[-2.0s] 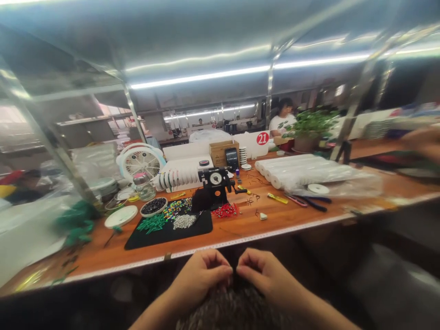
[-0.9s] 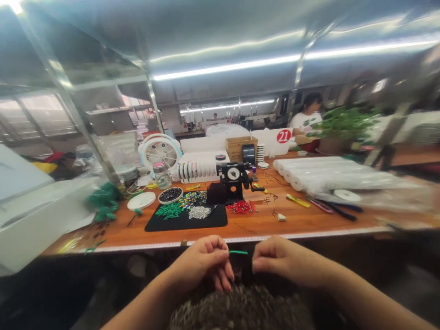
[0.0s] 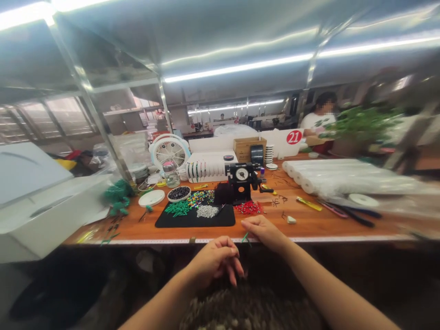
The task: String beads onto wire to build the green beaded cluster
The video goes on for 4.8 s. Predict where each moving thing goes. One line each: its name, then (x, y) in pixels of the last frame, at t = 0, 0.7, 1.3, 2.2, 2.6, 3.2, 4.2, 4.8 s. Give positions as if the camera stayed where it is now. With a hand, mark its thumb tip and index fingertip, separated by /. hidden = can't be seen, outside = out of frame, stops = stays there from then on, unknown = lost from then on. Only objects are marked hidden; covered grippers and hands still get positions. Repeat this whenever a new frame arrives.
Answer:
thin wire with green tube beads: (245, 237) (255, 228) (255, 226) (256, 224) (256, 225) (256, 225) (263, 238) (262, 245)
left hand: (239, 250)/(236, 253) (233, 268)/(232, 269) (236, 281)/(234, 275) (242, 267)/(240, 273) (241, 264)/(241, 271) (241, 266)/(242, 270) (248, 273)/(246, 276) (249, 275)/(247, 278)
right hand: (242, 223)/(257, 234) (253, 212)/(263, 225) stops

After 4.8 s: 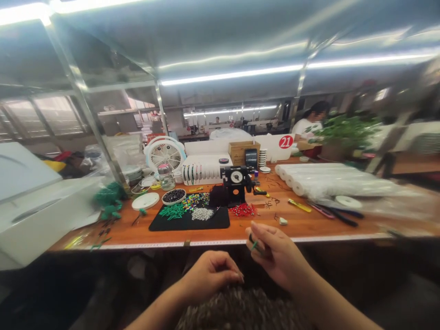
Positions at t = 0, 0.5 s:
thin wire with green tube beads: (254, 246) (245, 252)
right hand: (252, 223)/(265, 246) (240, 234)/(257, 256)

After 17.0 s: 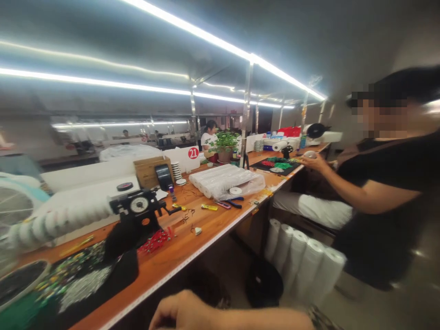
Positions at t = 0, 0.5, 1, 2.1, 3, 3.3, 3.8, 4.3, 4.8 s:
pink-handled thread snips: (223, 204) (220, 206) (204, 227) outside (225, 216) stops
right hand: outside (224, 208)/(224, 209) (213, 233)/(210, 236) outside (188, 256)/(187, 243) (196, 252)/(198, 255) (199, 230)/(200, 232) (140, 295)/(149, 299) (147, 278)/(154, 283)

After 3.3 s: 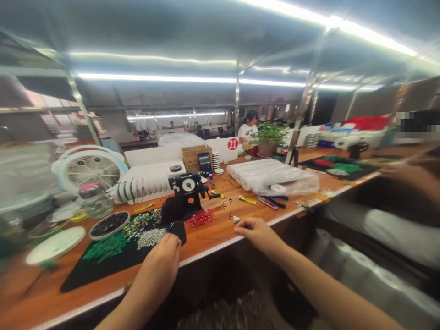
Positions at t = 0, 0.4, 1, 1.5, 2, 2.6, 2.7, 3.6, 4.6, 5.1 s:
short strand of tiny black beads: hidden hidden hidden hidden hidden hidden hidden (185, 273) (177, 268) (180, 266)
left hand: (179, 246)/(183, 251) (190, 265)/(196, 274) (180, 239)/(182, 242) (170, 213)/(166, 217) (166, 211)/(164, 218) (164, 213)/(160, 219) (163, 212)/(161, 217) (191, 289)/(193, 287) (178, 281)/(180, 289) (180, 283)/(179, 291)
right hand: (235, 233)/(236, 236) (236, 214)/(237, 216) (191, 251)/(196, 257) (194, 241)/(198, 246) (193, 243)/(198, 249) (193, 244)/(197, 249) (192, 244)/(197, 249) (185, 277)/(189, 283) (185, 287)/(189, 299) (186, 294)/(190, 307)

